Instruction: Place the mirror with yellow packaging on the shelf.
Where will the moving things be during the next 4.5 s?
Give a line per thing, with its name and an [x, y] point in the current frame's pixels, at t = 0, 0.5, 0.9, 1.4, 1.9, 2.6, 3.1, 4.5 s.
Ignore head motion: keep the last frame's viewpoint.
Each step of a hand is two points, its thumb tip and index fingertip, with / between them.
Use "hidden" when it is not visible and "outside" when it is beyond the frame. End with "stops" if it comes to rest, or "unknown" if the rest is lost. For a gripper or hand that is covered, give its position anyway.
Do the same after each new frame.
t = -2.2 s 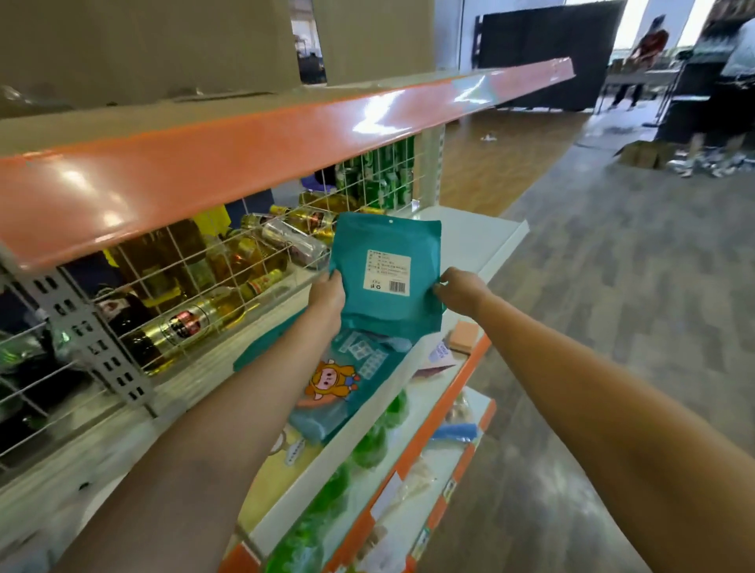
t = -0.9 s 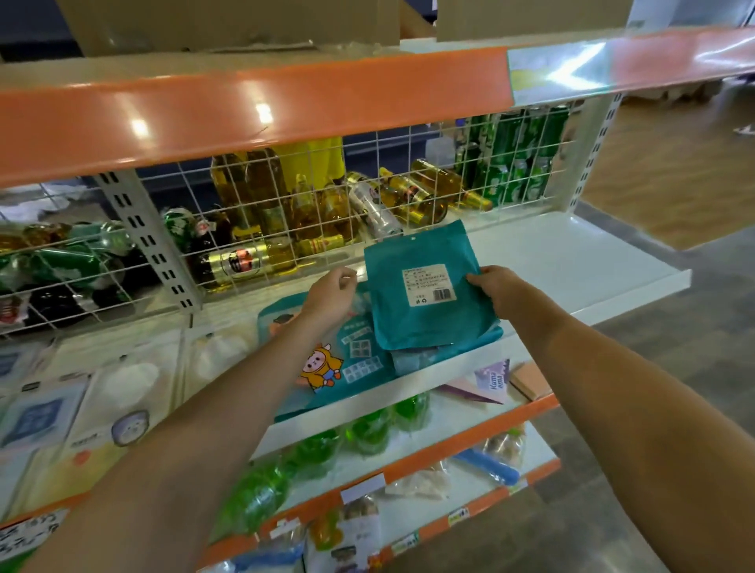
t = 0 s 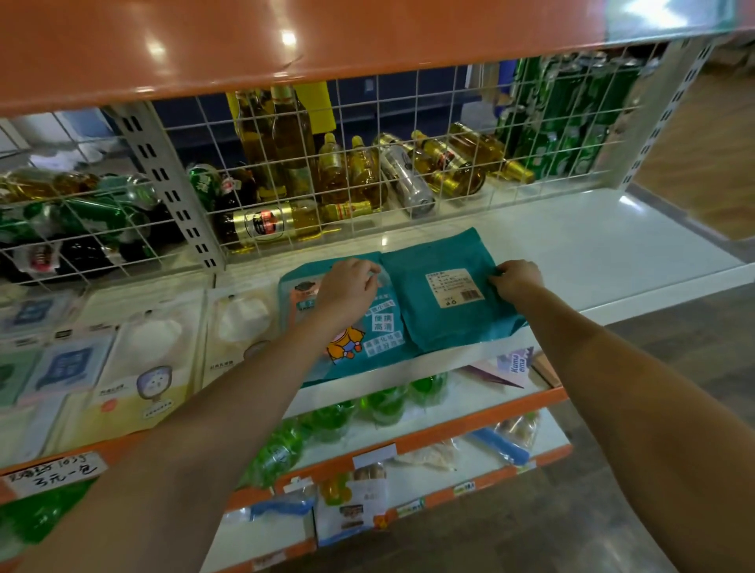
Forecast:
left hand: [374, 271]/[376, 266] [386, 271]/[385, 261] [379, 269]/[372, 254] [288, 267]/[279, 256] [116, 318]/[106, 305] outside outside outside
right hand: [491, 271]/[495, 272] [482, 267]/[491, 251] [432, 263]/[435, 247] [351, 252]/[356, 238] [190, 292]/[202, 275] outside outside outside

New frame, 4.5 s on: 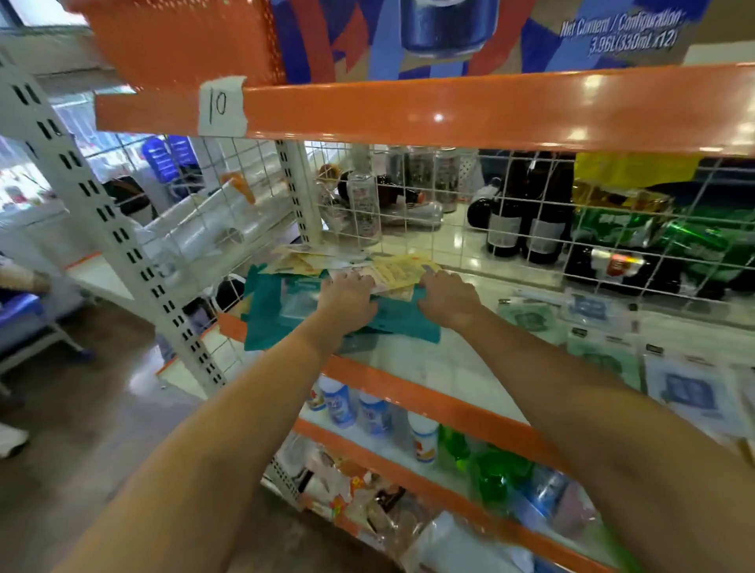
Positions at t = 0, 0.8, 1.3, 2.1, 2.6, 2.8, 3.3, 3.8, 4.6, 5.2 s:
mirror in yellow packaging: [389, 273] [389, 273] [386, 273] [390, 269] [450, 262] [475, 262] [594, 275] outside outside outside
left hand: [374, 299]/[366, 278] [370, 279]/[361, 266] [358, 280]/[352, 264] [352, 274]/[349, 251] [384, 284]/[378, 256] [412, 295]/[409, 266] [504, 319]/[501, 286] [625, 344]/[623, 312] outside outside/[745, 362]
right hand: [424, 295]/[422, 279] [409, 285]/[402, 270] [392, 282]/[385, 270] [416, 271]/[409, 265] [488, 264]/[478, 260] [508, 263]/[505, 263] [613, 292]/[618, 293] outside outside outside

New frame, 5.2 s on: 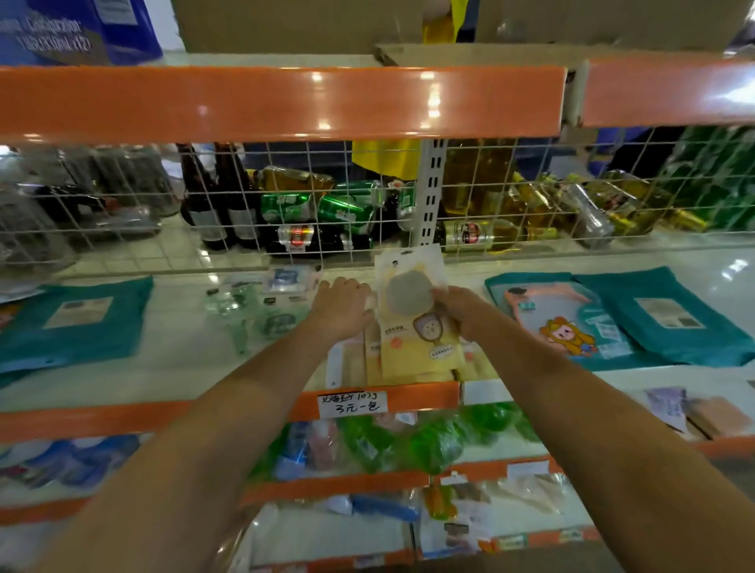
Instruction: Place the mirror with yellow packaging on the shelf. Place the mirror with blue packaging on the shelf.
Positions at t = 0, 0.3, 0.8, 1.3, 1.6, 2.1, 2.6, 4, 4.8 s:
mirror in yellow packaging: [416, 313] [406, 333] stops
left hand: [370, 307]/[364, 289] [360, 303]/[353, 286] [357, 302]/[352, 284] [355, 303]/[352, 287] [363, 301]/[364, 284] [345, 290]/[339, 280] [226, 325]/[214, 302] outside outside
right hand: [429, 293]/[426, 303] [420, 306]/[420, 313] [416, 306]/[425, 307] [415, 316]/[433, 302] [425, 305]/[440, 291] [373, 279]/[382, 266] [267, 308]/[278, 288] [19, 359]/[47, 324] [75, 358]/[59, 329]

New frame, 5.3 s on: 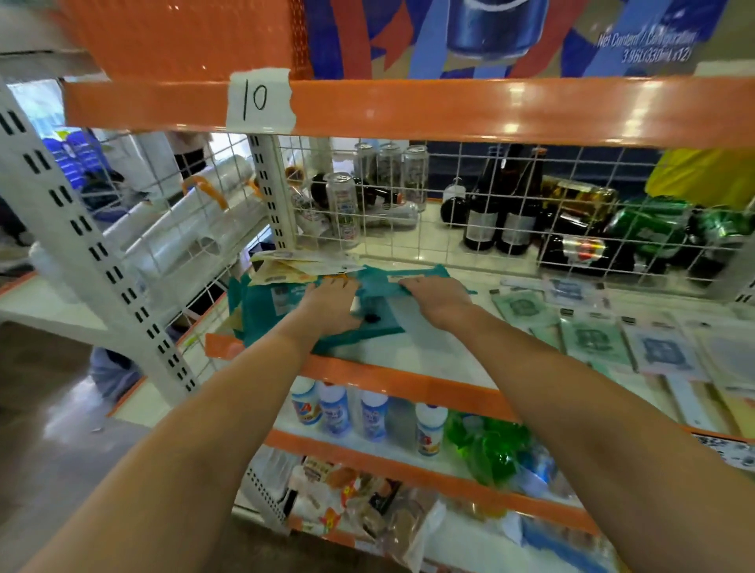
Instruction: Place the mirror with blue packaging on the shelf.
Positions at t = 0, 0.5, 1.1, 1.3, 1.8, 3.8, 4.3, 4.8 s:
teal pouch with yellow-rimmed mirror: [407, 284] [421, 269] [488, 277] [521, 284] [655, 320] outside outside outside
left hand: [363, 317]/[358, 281] [387, 286]/[374, 256] [468, 273]/[462, 270] [508, 270]/[502, 268] [644, 288]/[622, 295] outside outside outside
right hand: [428, 293]/[402, 278] [459, 249]/[436, 236] [542, 247]/[515, 219] [596, 259]/[583, 225] outside outside outside outside

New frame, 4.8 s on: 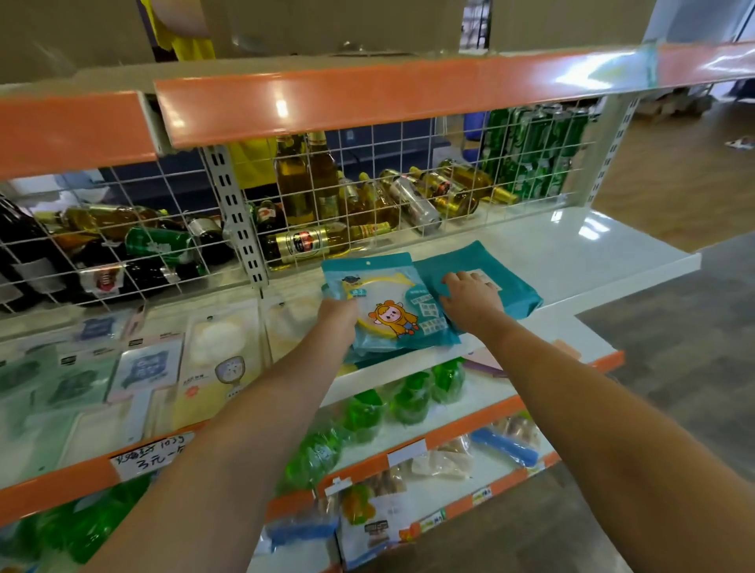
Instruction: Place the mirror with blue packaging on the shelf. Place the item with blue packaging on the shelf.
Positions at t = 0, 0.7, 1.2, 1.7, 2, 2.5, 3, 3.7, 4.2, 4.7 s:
left hand: [360, 303]/[348, 307] [346, 315]/[334, 315] [349, 308]/[328, 290] [352, 291]/[344, 285] [350, 299]/[345, 283] [255, 309]/[245, 290] [87, 365]/[82, 343] outside outside outside
right hand: [441, 290]/[445, 276] [422, 294]/[425, 279] [419, 294]/[422, 278] [402, 279]/[410, 263] [375, 283]/[381, 263] [283, 291]/[287, 267] [156, 341]/[164, 318] outside outside outside

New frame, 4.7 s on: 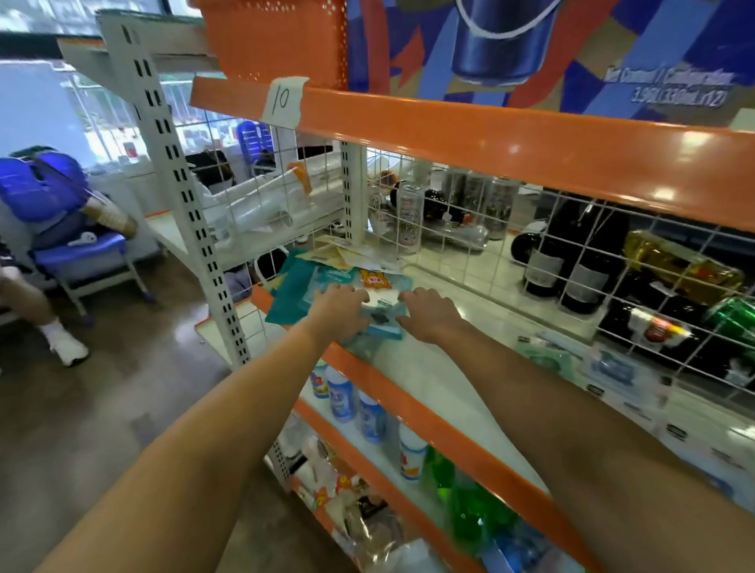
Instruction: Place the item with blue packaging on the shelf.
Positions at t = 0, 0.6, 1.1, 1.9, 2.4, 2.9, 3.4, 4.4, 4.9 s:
teal pouch with white item: [368, 295] [368, 295] [362, 294] [365, 291] [402, 284] [433, 281] [472, 289] [541, 290] [669, 365]
left hand: [369, 315]/[365, 296] [336, 288]/[342, 274] [337, 295]/[342, 282] [324, 279]/[328, 272] [351, 255]/[355, 255] [385, 266]/[391, 263] [440, 309]/[447, 298] [509, 270]/[510, 274] [632, 330]/[625, 337]
right hand: [400, 311]/[401, 296] [354, 307]/[362, 293] [328, 331]/[358, 305] [368, 307]/[366, 291] [412, 281]/[398, 274] [462, 265]/[449, 251] [510, 270]/[493, 255] [610, 322]/[641, 306] outside

